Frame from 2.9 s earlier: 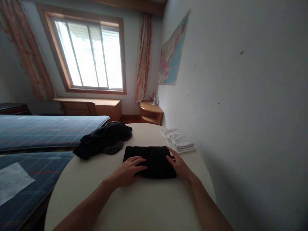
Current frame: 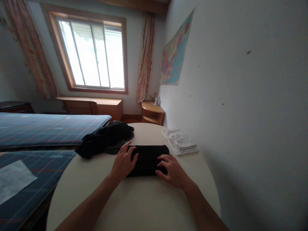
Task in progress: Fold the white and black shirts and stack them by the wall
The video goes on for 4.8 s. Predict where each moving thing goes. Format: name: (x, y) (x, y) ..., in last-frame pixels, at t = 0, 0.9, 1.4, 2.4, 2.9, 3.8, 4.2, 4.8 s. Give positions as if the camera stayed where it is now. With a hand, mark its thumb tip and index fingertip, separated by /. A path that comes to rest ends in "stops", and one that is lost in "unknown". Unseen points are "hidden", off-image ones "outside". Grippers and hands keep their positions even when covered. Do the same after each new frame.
folded black shirt: (148, 160) (148, 160) (148, 160) (148, 161) (149, 166) (150, 171) (152, 170) (157, 172)
left hand: (137, 154)/(137, 148) (142, 163)/(141, 151) (146, 160)/(141, 148) (142, 150)/(139, 145) (136, 147)/(132, 146) (140, 144)/(138, 141) (147, 142)/(147, 136) (140, 140)/(142, 140)
right hand: (158, 170)/(156, 165) (142, 154)/(145, 146) (150, 152)/(155, 145) (154, 151)/(159, 146) (158, 153)/(161, 151) (158, 161)/(164, 157) (153, 153)/(155, 149) (156, 150)/(157, 147)

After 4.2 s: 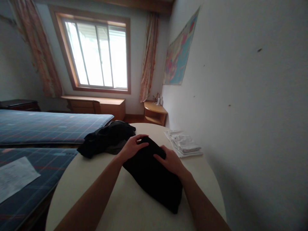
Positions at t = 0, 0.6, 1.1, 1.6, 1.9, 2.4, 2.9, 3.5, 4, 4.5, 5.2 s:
folded black shirt: (154, 173) (159, 175) (175, 141) (184, 139) (184, 138) (183, 139) (188, 138) stops
black Nike T-shirt: (105, 138) (105, 138) (105, 138) (105, 138) (105, 138) (105, 138) (105, 138) (105, 138) (105, 138) (105, 138) (121, 139)
left hand: (149, 144)/(149, 137) (142, 141)/(144, 141) (142, 153)/(142, 148) (142, 153)/(141, 149) (142, 153)/(141, 149) (142, 154)/(142, 149) (142, 154)/(142, 149) (142, 154)/(142, 149) (142, 154)/(142, 149) (128, 144)/(126, 138) (146, 155)/(153, 147)
right hand: (155, 155)/(157, 151) (158, 152)/(159, 149) (172, 125)/(176, 124) (185, 129)/(190, 130) (186, 127)/(189, 127) (181, 133)/(187, 132) (175, 136)/(176, 135) (171, 135)/(174, 132) (171, 139)/(177, 134) (160, 154)/(164, 146) (156, 159)/(158, 145)

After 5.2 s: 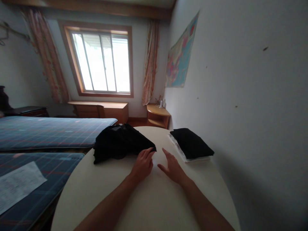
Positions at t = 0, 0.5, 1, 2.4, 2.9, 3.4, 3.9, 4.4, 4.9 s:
black Nike T-shirt: (124, 144) (143, 161) (148, 163) (148, 194) (149, 177) (148, 175) (146, 161) (149, 156) (148, 156)
left hand: (150, 160)/(156, 152) (150, 172)/(148, 150) (137, 154)/(135, 154) (145, 179)/(146, 156) (134, 152)/(132, 144) (134, 167)/(137, 156) (136, 173)/(135, 164) (122, 149)/(123, 148) (131, 153)/(127, 148)
right hand: (160, 164)/(162, 149) (172, 157)/(170, 153) (170, 160)/(169, 149) (164, 178)/(160, 161) (171, 153)/(172, 148) (172, 176)/(171, 170) (167, 169)/(170, 165) (179, 153)/(177, 150) (165, 165)/(167, 156)

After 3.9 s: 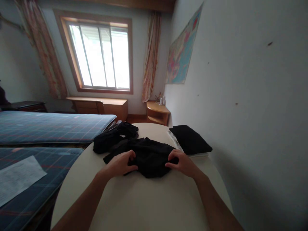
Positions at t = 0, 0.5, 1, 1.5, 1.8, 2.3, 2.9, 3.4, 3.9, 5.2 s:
black Nike T-shirt: (145, 156) (148, 151) (147, 151) (150, 148) (148, 155) (146, 152) (147, 156) (149, 156) (151, 155) (149, 168)
left hand: (135, 167)/(134, 159) (121, 144)/(122, 143) (130, 148)/(126, 143) (114, 140)/(115, 135) (119, 144)/(120, 141) (122, 145)/(121, 142) (119, 149)/(118, 138) (110, 139)/(108, 138) (118, 144)/(115, 140) (107, 165)/(113, 151)
right hand: (166, 164)/(168, 160) (177, 149)/(176, 146) (164, 160)/(166, 151) (184, 142)/(183, 140) (174, 147)/(175, 140) (170, 152)/(168, 151) (177, 148)/(176, 143) (191, 143)/(190, 141) (188, 147)/(190, 139) (196, 178)/(185, 175)

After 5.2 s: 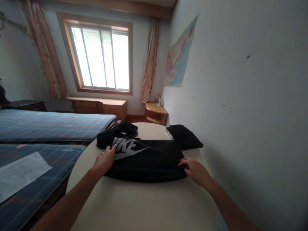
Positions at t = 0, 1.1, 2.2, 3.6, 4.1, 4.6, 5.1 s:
black Nike T-shirt: (147, 160) (145, 181) (142, 181) (140, 180) (139, 182) stops
left hand: (111, 157)/(116, 145) (135, 191)/(140, 191) (131, 162)/(124, 158) (149, 161)/(152, 152) (146, 158)/(143, 157) (147, 159)/(142, 157) (153, 166)/(150, 155)
right hand: (188, 168)/(179, 166) (167, 207)/(160, 198) (176, 148)/(173, 146) (168, 152)/(165, 151) (166, 158)/(163, 152) (172, 149)/(170, 146) (176, 157)/(179, 157)

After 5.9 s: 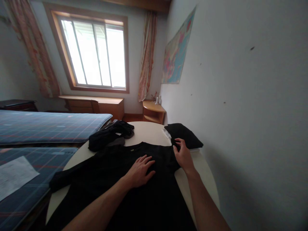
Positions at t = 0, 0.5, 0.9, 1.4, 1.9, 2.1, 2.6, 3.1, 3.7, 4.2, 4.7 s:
black Nike T-shirt: (132, 187) (131, 187) (131, 187) (131, 187) (131, 187) (131, 187) (131, 187) (140, 184) (140, 180) (135, 178) (135, 178)
left hand: (154, 173)/(155, 162) (143, 154)/(147, 149) (144, 160)/(147, 156) (146, 165)/(149, 157) (149, 165)/(150, 157) (149, 165)/(150, 157) (153, 166)/(152, 156) (118, 146)/(120, 144) (133, 145)/(133, 143) (141, 152)/(142, 144) (153, 164)/(155, 154)
right hand: (175, 146)/(175, 139) (162, 154)/(161, 155) (165, 180)/(163, 170) (173, 172)/(172, 175) (157, 159)/(157, 152) (157, 157)/(157, 149) (155, 158)/(157, 150) (162, 158)/(163, 150) (154, 155)/(158, 148) (154, 152)/(157, 145) (165, 146)/(164, 145)

